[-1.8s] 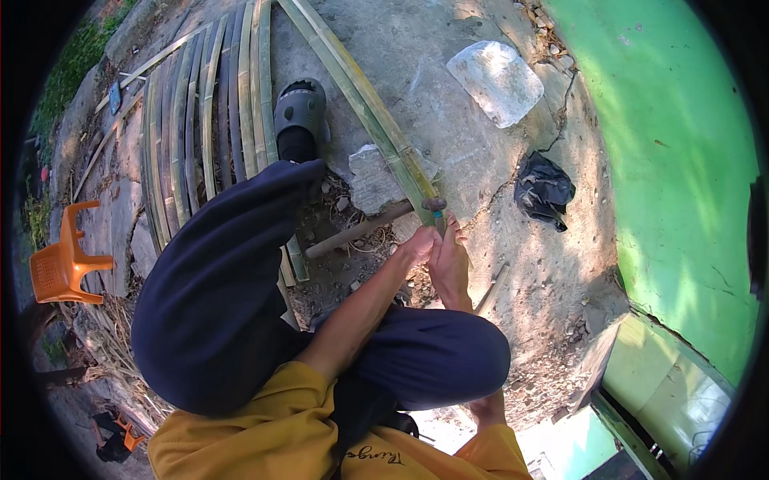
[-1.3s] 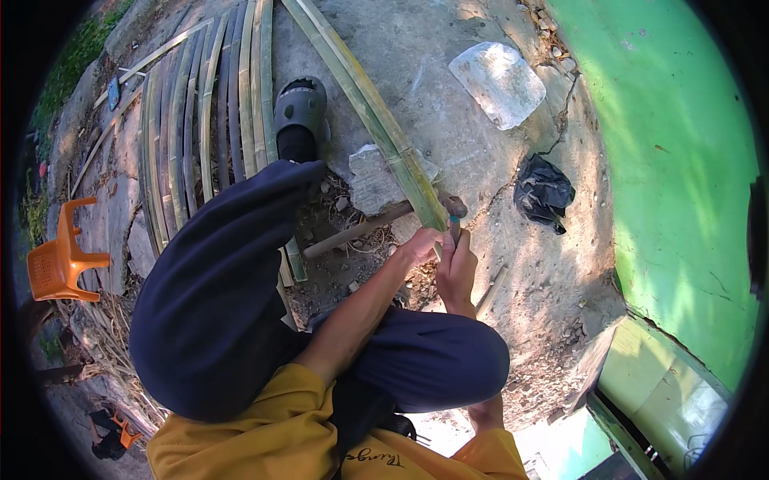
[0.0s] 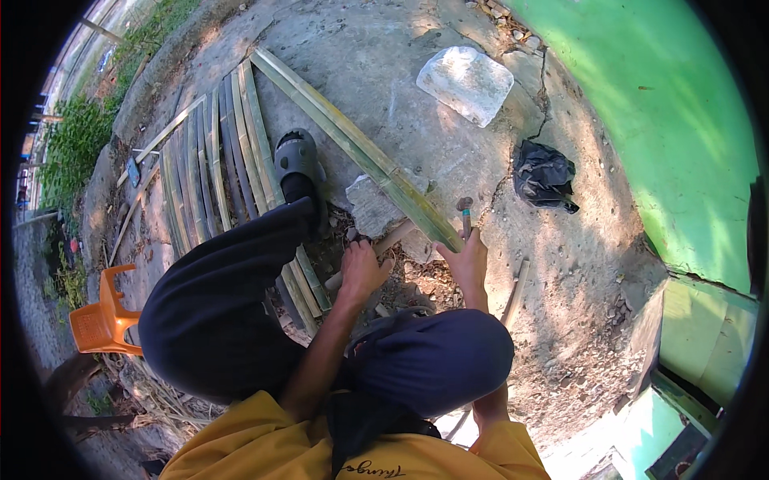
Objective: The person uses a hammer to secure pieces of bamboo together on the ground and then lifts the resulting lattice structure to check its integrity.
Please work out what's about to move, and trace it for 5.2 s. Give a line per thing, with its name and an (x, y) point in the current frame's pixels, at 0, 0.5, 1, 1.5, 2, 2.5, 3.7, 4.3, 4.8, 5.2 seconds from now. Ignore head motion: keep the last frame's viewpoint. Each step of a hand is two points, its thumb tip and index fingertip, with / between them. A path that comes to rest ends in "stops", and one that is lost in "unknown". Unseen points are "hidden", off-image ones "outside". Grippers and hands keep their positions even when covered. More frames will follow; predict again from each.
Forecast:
small hammer with teal handle: (466, 218) (460, 217) (458, 219) (456, 222) (463, 215) (464, 216) (498, 238) (461, 197) (477, 201) (445, 230)
long green bamboo slat: (358, 154) (355, 156) (355, 157) (353, 159) (353, 156) (354, 156) (370, 166) (360, 159) stops
left hand: (389, 252)/(366, 242) (396, 241)/(372, 255) (392, 237)/(378, 254) (391, 236)/(377, 253) (390, 237)/(384, 253) (389, 237)/(384, 255) (391, 243)/(364, 246) (394, 251)/(368, 249) (421, 262)/(412, 263) (378, 237)/(391, 235)
right hand: (439, 241)/(465, 233) (436, 244)/(463, 234) (435, 244)/(461, 235) (437, 246)/(461, 237) (449, 239)/(465, 233) (449, 242)/(467, 236) (490, 248)/(493, 253) (452, 216)/(463, 218) (472, 215)/(476, 222) (442, 241)/(446, 244)

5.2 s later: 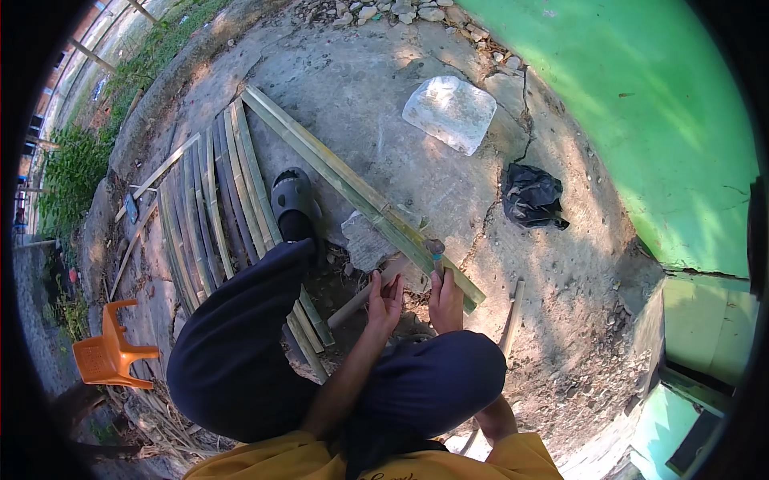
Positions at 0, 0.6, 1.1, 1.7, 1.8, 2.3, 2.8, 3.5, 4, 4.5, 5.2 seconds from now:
small hammer with teal handle: (437, 260) (431, 260) (432, 256) (438, 253) (438, 250) (433, 257) (455, 251) (455, 256) (456, 257) (502, 281) (523, 354)
left hand: (373, 271)/(386, 268) (384, 270)/(390, 272) (385, 269)/(390, 269) (388, 267)/(392, 265) (388, 267)/(392, 267) (388, 269)/(393, 267) (388, 269)/(391, 268) (388, 268)/(391, 269) (386, 267)/(391, 268) (397, 276)/(405, 280) (407, 225)/(396, 192)
right hand: (435, 272)/(439, 274) (432, 275)/(441, 275) (432, 267)/(442, 262) (441, 262)/(448, 264) (442, 261)/(449, 263) (426, 275)/(443, 271) (436, 281)/(456, 269) (440, 280)/(458, 271) (440, 278)/(460, 271) (495, 289)/(502, 294) (520, 347)/(528, 346)

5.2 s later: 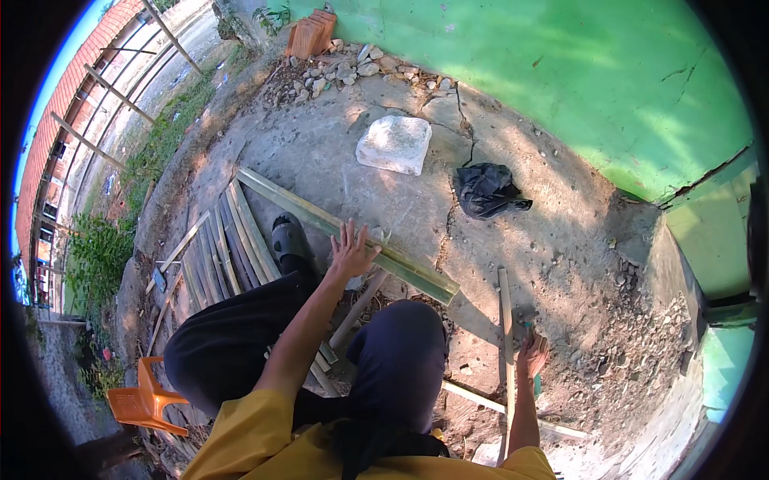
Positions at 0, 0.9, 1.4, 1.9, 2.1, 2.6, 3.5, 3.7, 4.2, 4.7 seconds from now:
bamboo lattice panel: (228, 252) (228, 252) (228, 252) (228, 252) (228, 252) (228, 252) (250, 304) (249, 306) (242, 305) (222, 326)
long green bamboo slat: (336, 233) (336, 233) (336, 233) (336, 233) (336, 233) (336, 233) (302, 219) (300, 221) (307, 215) (294, 195)
left hand: (375, 244)/(361, 221) (394, 178)/(389, 157) (429, 133)/(411, 129) (265, 259)/(255, 260) (252, 326)/(242, 327) (284, 423)/(287, 424) (289, 416)/(292, 409) (294, 417)/(287, 410) (267, 412)/(270, 405) (229, 436)/(227, 435)
right hand: (526, 336)/(534, 333) (525, 337)/(534, 334) (523, 336)/(531, 332) (526, 335)/(536, 330) (526, 303)/(532, 296) (416, 250)/(426, 237) (415, 276)/(420, 241) (410, 274)/(414, 231) (394, 221)/(383, 198) (360, 175)/(350, 183)

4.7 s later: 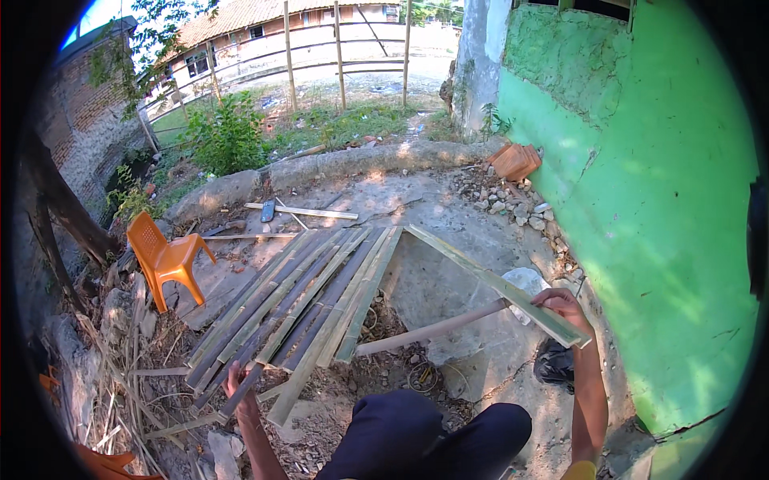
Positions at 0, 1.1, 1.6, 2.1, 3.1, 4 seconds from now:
bamboo lattice panel: (330, 300) (295, 299) (290, 267) (320, 266) (313, 280) (327, 273)
long green bamboo slat: (490, 280) (534, 222) (503, 151) (482, 148) (443, 141) (433, 140)
left hand: (234, 363)/(229, 360) (178, 346)/(174, 337) (172, 296)/(181, 301) (172, 336)/(182, 344) (135, 296)/(147, 289) (154, 300)/(156, 303)
right hand: (542, 301)/(531, 300) (605, 203)/(595, 199) (547, 118)/(540, 115) (520, 107)/(509, 109) (540, 90)/(531, 88) (546, 112)/(523, 115)

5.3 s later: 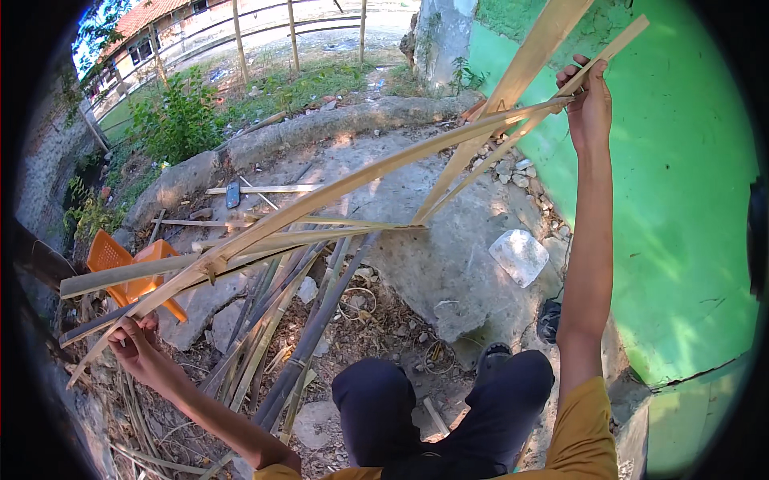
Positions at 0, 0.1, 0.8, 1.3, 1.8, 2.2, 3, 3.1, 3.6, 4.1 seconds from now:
bamboo lattice panel: (318, 246) (336, 241) (385, 222) (391, 230) (412, 141) (389, 76) (361, 64) (356, 67) (351, 77) (357, 86)
long green bamboo slat: (499, 108) (488, 107) (426, 73) (438, 70) (445, 83) (438, 59) (438, 98) (437, 98) (430, 107) (425, 116)
left hand: (123, 320)/(130, 327) (118, 315)/(124, 323) (100, 347)/(96, 342) (80, 314)/(81, 311) (82, 150)/(83, 164) (163, 54)/(150, 70) (267, 11)/(249, 20) (275, 13)/(257, 21) (295, 15)/(282, 23) (295, 26)/(277, 31)
right hand: (602, 61)/(569, 53) (602, 60)/(570, 53) (618, 55)/(583, 50) (635, 56)/(603, 53) (572, 14)/(551, 17) (536, 17)/(522, 25) (512, 39)/(507, 45) (512, 41)/(508, 47) (498, 48)/(494, 55) (484, 56)/(482, 65)

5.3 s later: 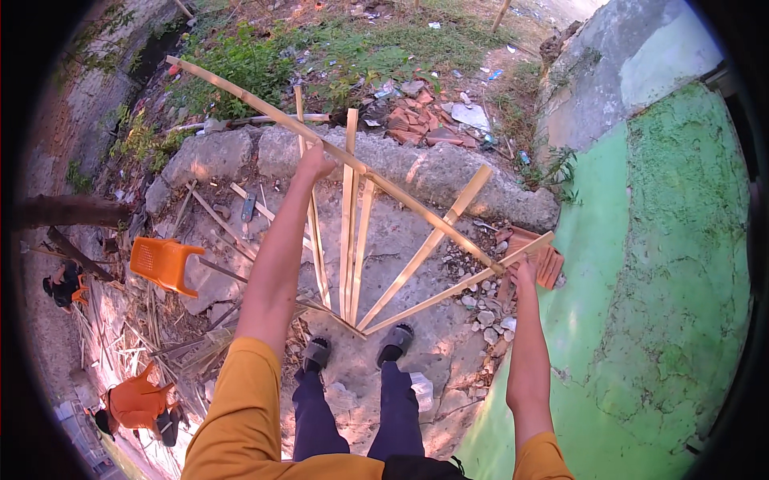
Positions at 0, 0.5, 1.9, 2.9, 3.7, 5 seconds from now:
bamboo lattice panel: (348, 252) (354, 260) (356, 218) stops
left hand: (335, 159)/(317, 137) (384, 162)/(379, 157) (307, 390)/(304, 383) (237, 368)/(242, 365) (305, 350)/(308, 344) (378, 317)/(376, 305)
right hand: (524, 249)/(516, 252) (514, 305)/(515, 300) (443, 441)/(440, 436) outside (362, 472)/(365, 468) (360, 448)/(364, 453)

